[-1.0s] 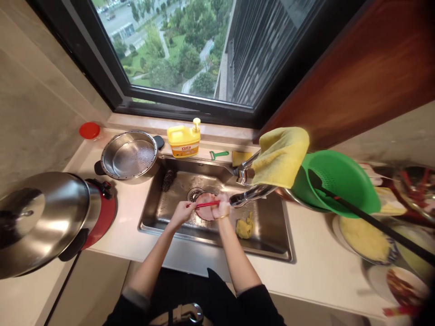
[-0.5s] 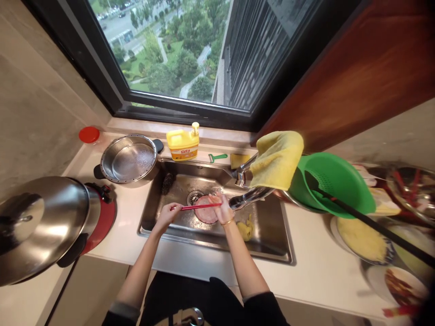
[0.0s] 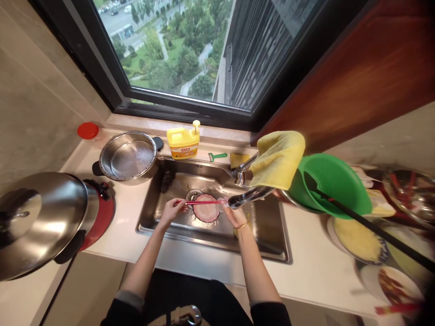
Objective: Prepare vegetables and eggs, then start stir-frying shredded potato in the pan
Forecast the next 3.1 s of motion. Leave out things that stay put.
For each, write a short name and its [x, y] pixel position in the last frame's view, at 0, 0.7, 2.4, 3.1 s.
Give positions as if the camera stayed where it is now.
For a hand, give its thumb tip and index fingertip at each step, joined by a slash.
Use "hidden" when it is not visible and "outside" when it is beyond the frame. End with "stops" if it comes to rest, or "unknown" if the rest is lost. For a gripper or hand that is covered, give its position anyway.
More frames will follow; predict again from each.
red chopsticks: [203, 202] [204, 205] [210, 209] [204, 207]
left hand: [186, 202]/[185, 202] [185, 204]/[185, 204] [202, 214]/[204, 212] [199, 207]/[196, 215]
right hand: [224, 202]/[227, 198] [220, 201]/[223, 203] [221, 198]/[217, 194] [215, 201]/[215, 199]

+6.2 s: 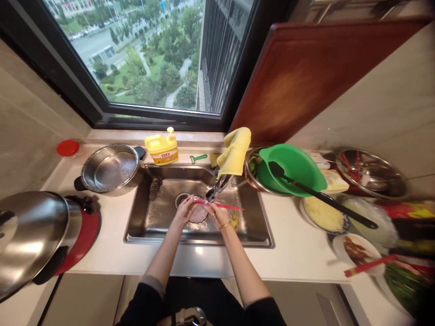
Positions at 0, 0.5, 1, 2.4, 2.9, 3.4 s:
red chopsticks: [217, 205] [187, 197] [200, 199] [182, 199] [236, 209] [282, 216]
left hand: [194, 198]/[193, 196] [179, 195]/[180, 195] [192, 198]/[188, 198] [176, 196]/[176, 196] [200, 209]/[201, 210] [238, 221]/[239, 217]

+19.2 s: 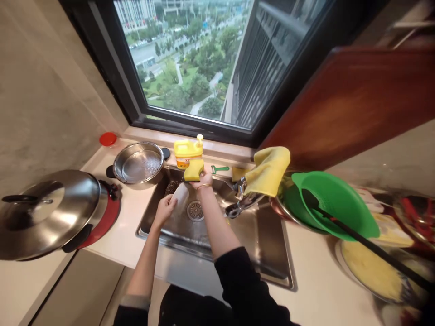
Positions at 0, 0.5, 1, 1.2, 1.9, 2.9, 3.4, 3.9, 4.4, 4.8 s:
white bowl with pink patterned interior: [179, 197] [167, 160] [171, 150] [171, 149] [182, 183] [188, 208] [184, 207] [184, 210] [194, 214] [197, 213]
yellow and green sponge: [194, 170] [197, 161] [200, 153] [199, 152] [188, 186] [205, 219] [186, 207] [202, 203] [208, 221] [192, 226]
left hand: [179, 197]/[180, 195] [194, 143]/[198, 137] [198, 139]/[197, 141] [198, 139]/[197, 140] [183, 165]/[177, 172] [171, 201]/[177, 205] [164, 206]/[172, 208] [163, 209]/[171, 208] [177, 207]/[182, 210] [188, 211]/[183, 202]

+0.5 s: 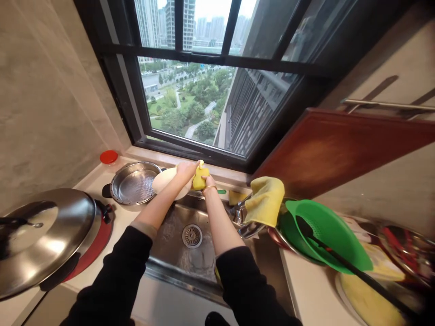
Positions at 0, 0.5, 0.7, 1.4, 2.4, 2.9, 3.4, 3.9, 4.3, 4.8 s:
white bowl with pink patterned interior: [169, 183] [173, 173] [172, 171] [182, 207] [185, 234] [181, 232] [180, 236] [192, 241] [195, 240] [207, 249]
yellow and green sponge: [197, 185] [200, 177] [199, 175] [189, 211] [203, 247] [185, 233] [201, 229] [207, 250] [190, 255] [202, 233]
left hand: [195, 168]/[199, 162] [199, 164]/[198, 165] [199, 164]/[198, 164] [184, 188]/[177, 195] [168, 225]/[174, 230] [160, 232]/[168, 233] [159, 235]/[167, 233] [174, 232]/[179, 235] [186, 238]/[180, 227] [195, 254]/[195, 231]

